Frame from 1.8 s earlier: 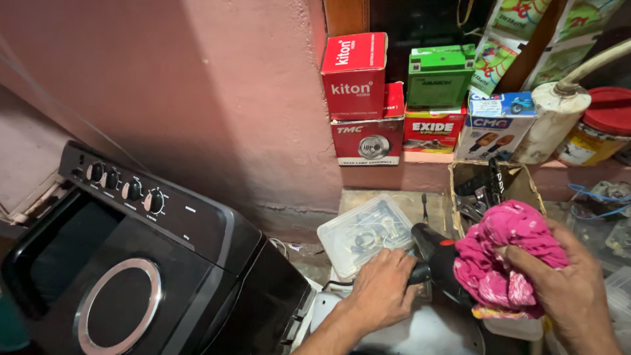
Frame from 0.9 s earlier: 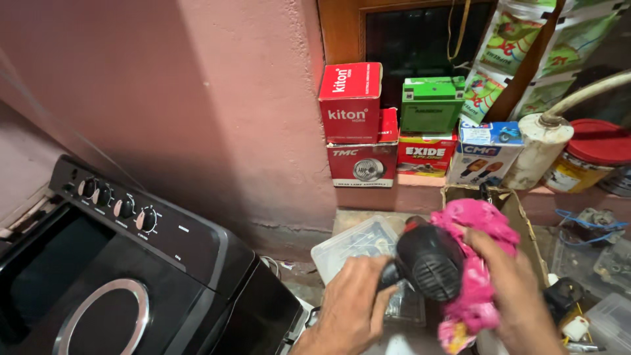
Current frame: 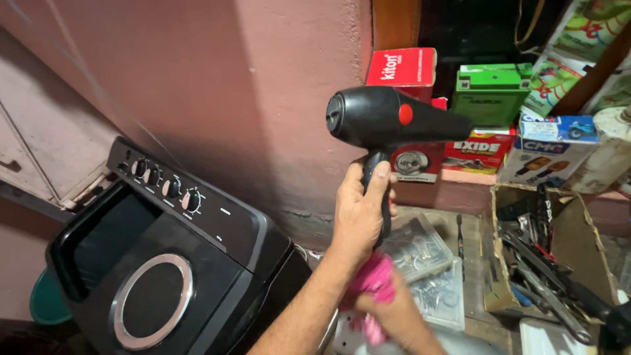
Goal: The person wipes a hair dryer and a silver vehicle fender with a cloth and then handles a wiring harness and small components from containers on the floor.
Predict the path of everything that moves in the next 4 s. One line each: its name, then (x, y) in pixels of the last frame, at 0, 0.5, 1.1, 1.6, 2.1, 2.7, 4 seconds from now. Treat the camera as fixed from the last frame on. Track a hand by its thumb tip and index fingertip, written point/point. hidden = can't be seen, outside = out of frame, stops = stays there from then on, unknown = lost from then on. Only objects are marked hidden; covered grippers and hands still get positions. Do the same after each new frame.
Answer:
black hair dryer: (385, 120) (396, 106) (388, 117) (358, 110) (363, 159) (385, 178) (384, 105)
pink patterned cloth: (373, 291) (379, 307) (445, 254) (425, 235) (437, 234) (434, 225) (436, 314)
left hand: (384, 167)/(387, 171) (396, 152)/(400, 158) (381, 157)/(381, 161) (352, 148)/(355, 159) (358, 195)/(350, 197) (383, 235)/(363, 219) (382, 163)/(368, 162)
right hand: (356, 301)/(359, 267) (375, 306)/(361, 297) (434, 269)/(434, 237) (416, 239)/(435, 211) (418, 231)/(449, 193) (415, 231)/(450, 197) (380, 262)/(376, 271)

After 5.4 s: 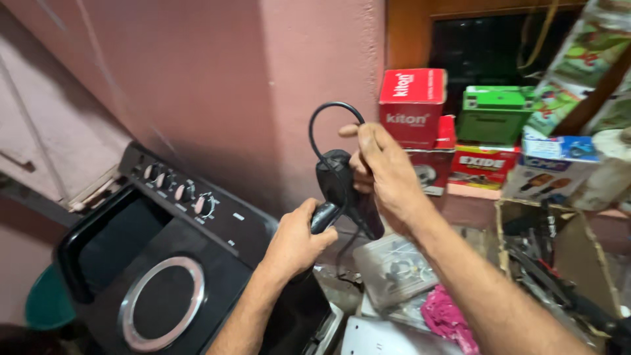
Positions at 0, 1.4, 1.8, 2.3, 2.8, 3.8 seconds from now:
black hair dryer: (343, 189) (287, 105) (314, 109) (322, 76) (384, 129) (611, 268)
left hand: (333, 229)/(324, 210) (285, 155)/(280, 139) (308, 172)/(300, 142) (327, 140)/(314, 125) (368, 176)/(349, 162) (506, 322)/(508, 266)
right hand: (363, 130)/(343, 135) (332, 253)/(321, 242) (329, 239)/(327, 247) (384, 219)/(367, 221) (440, 168)/(440, 164) (511, 154)/(498, 165)

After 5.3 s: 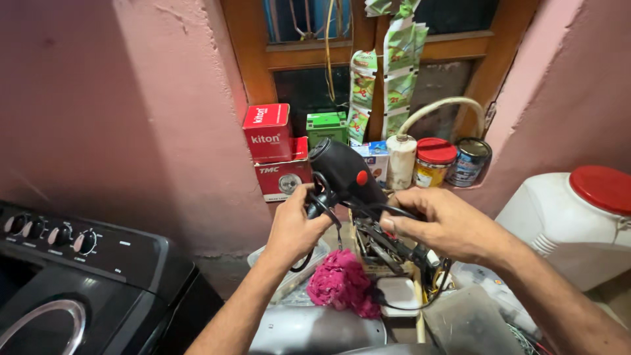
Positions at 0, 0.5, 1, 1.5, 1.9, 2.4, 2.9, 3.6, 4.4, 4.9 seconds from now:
black hair dryer: (345, 177) (370, 188) (363, 179) (357, 143) (359, 163) (410, 207) (367, 162) (378, 189) (379, 202) (395, 198)
left hand: (333, 213)/(319, 188) (344, 218)/(348, 182) (327, 216)/(332, 165) (338, 180)/(337, 168) (353, 193)/(333, 169) (373, 229)/(380, 196) (345, 200)/(331, 176) (353, 219)/(353, 188) (374, 230)/(362, 188) (375, 230)/(371, 194)
right hand: (381, 224)/(383, 232) (355, 169)/(362, 168) (389, 202)/(381, 193) (413, 222)/(405, 229) (412, 189)/(405, 178) (388, 166)/(384, 169) (402, 234)/(398, 235) (388, 209)/(395, 228) (378, 191)/(383, 189) (382, 216)/(393, 153)

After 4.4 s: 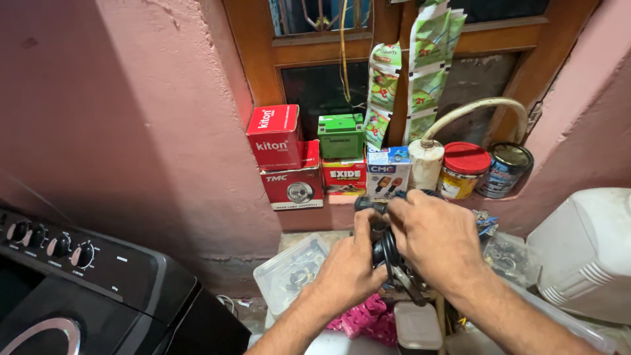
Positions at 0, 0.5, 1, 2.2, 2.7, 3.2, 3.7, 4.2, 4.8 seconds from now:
black hair dryer: (390, 232) (409, 230) (425, 219) outside outside outside outside outside outside
left hand: (384, 264)/(371, 213) (385, 263)/(382, 219) (398, 255)/(390, 220) (625, 315)/(582, 286) outside outside outside outside outside
right hand: (391, 221)/(397, 218) (394, 256)/(411, 180) (435, 279)/(445, 212) outside outside outside outside outside outside

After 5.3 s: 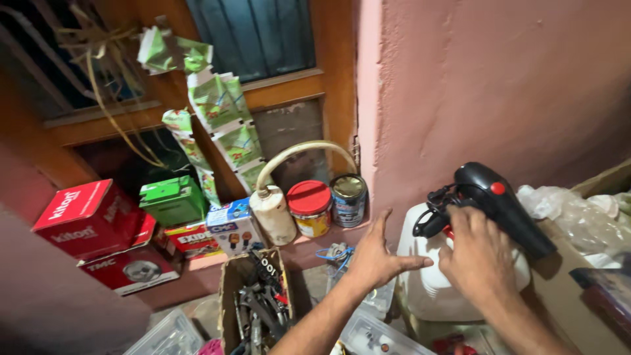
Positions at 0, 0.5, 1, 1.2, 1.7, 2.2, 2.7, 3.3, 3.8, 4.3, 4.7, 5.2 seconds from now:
pink patterned cloth: (210, 349) (210, 349) (210, 349) (210, 349) outside outside outside (232, 327) (220, 319) (220, 333) (229, 338) (185, 330)
black toothbrush: hidden hidden (223, 307) (223, 307) (223, 307) (223, 307) (223, 307) (223, 307) (221, 301) (220, 295) (163, 307) hidden
left hand: (428, 265)/(384, 208) (332, 319)/(312, 270) (255, 351)/(250, 321) outside/(212, 339) outside outside/(190, 352) (156, 352)/(153, 345) (248, 308)/(244, 304) (257, 297)/(248, 295) (239, 296)/(231, 293) (194, 300)/(197, 291) (173, 340)/(184, 327)
right hand: (447, 247)/(453, 206) (345, 310)/(341, 270) (271, 344)/(271, 309) outside/(256, 321) outside outside/(189, 339) outside/(173, 354) (234, 329)/(236, 295) (223, 312)/(224, 285) (223, 315)/(223, 292) (235, 316)/(240, 289) (177, 322)/(186, 286)

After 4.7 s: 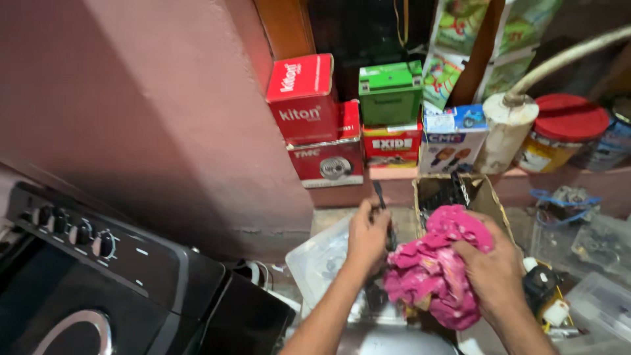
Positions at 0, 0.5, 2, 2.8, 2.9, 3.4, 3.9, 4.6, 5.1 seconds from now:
pink patterned cloth: (441, 266) (480, 292) (480, 300) (464, 256) (467, 254) (582, 223) (595, 168) (613, 138) (629, 119)
black toothbrush: (385, 215) hidden (405, 208) (436, 236) (436, 241) (515, 214) (583, 144) (589, 96) (571, 90)
left hand: (389, 212)/(389, 203) (428, 260)/(439, 249) (395, 218)/(407, 210) (417, 214)/(431, 214) (416, 214)/(430, 213) (489, 193)/(504, 190) (543, 173)/(536, 154) (553, 160)/(532, 138) (551, 159)/(538, 138)
right hand: (454, 246)/(459, 217) (435, 241)/(449, 202) (427, 276)/(435, 220) (447, 211)/(432, 204) (437, 229)/(444, 201) (492, 214)/(494, 214) (553, 139)/(562, 146) (561, 93)/(575, 92) (557, 71)/(575, 73)

